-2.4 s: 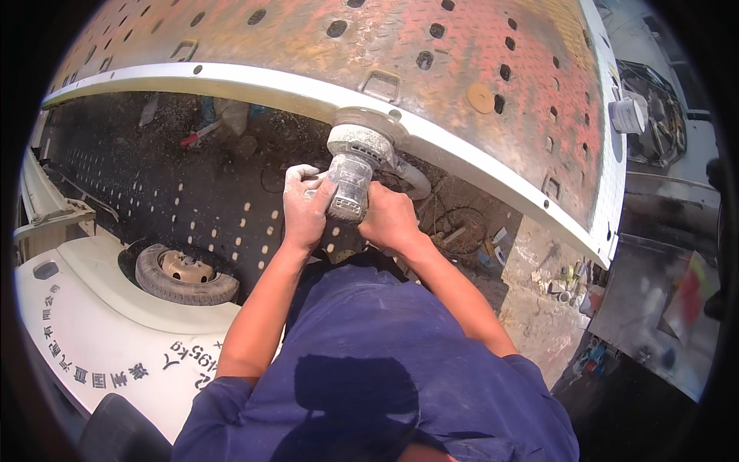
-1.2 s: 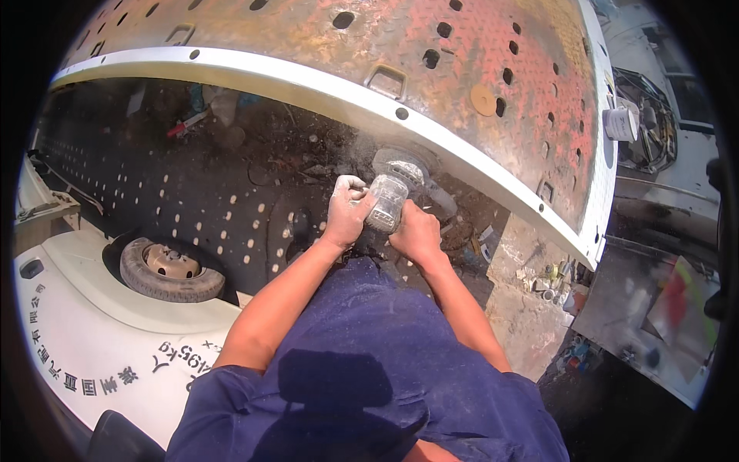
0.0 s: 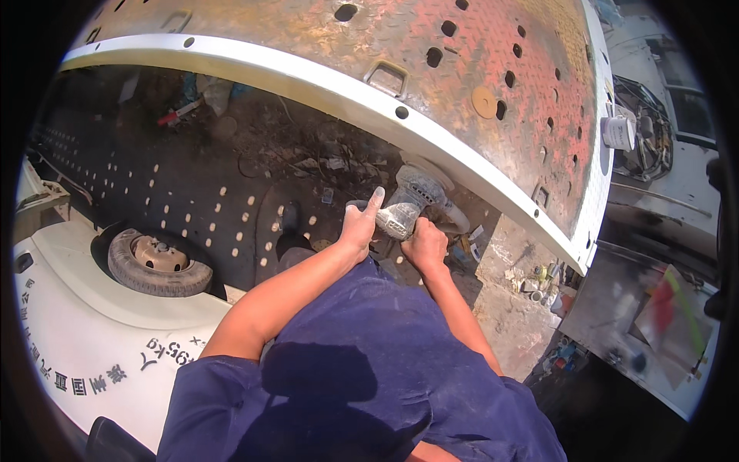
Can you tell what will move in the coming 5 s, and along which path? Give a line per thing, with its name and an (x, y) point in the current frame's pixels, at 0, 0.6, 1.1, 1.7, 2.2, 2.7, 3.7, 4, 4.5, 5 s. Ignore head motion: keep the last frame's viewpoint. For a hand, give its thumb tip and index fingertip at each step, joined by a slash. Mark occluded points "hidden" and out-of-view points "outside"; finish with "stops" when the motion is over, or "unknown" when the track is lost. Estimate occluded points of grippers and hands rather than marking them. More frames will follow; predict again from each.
gray dusty orbital sander: (409, 202) (383, 189) (303, 157) (371, 187) (439, 217) (380, 186) (345, 180) (318, 169) (249, 151) (200, 129)
left hand: (384, 197)/(382, 207) (364, 199)/(371, 199) (284, 173)/(297, 169) (355, 197)/(364, 198) (425, 229)/(431, 231) (363, 204)/(372, 207) (320, 228)/(320, 161) (295, 218)/(296, 150) (216, 181)/(229, 130) (180, 173)/(204, 125)
right hand: (410, 234)/(417, 229) (387, 224)/(398, 206) (322, 191)/(326, 174) (385, 218)/(390, 207) (437, 249)/(447, 241) (389, 220)/(395, 203) (357, 224)/(362, 205) (337, 206)/(341, 195) (270, 180)/(273, 176) (222, 161)/(224, 152)

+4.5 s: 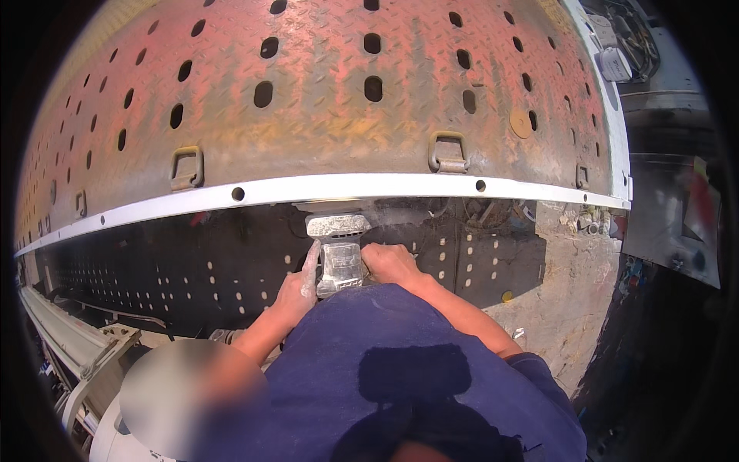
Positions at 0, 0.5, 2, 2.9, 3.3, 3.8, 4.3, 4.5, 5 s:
gray dusty orbital sander: (339, 248) (284, 251) (348, 240) (383, 236) (438, 229) (401, 230) (361, 231) (411, 230) (379, 230)
left hand: (321, 285)/(313, 241) (291, 299)/(287, 247) (279, 172)/(300, 152) (278, 171)/(300, 151) (281, 172)/(302, 152) (279, 174)/(302, 156) stops
right hand: (369, 263)/(372, 260) (320, 268)/(317, 260) (318, 263)/(322, 263) (352, 256)/(350, 256) (408, 247)/(403, 246) (371, 244)/(366, 245) (333, 251)/(330, 248) (378, 246)/(372, 243) (348, 247)/(344, 246)

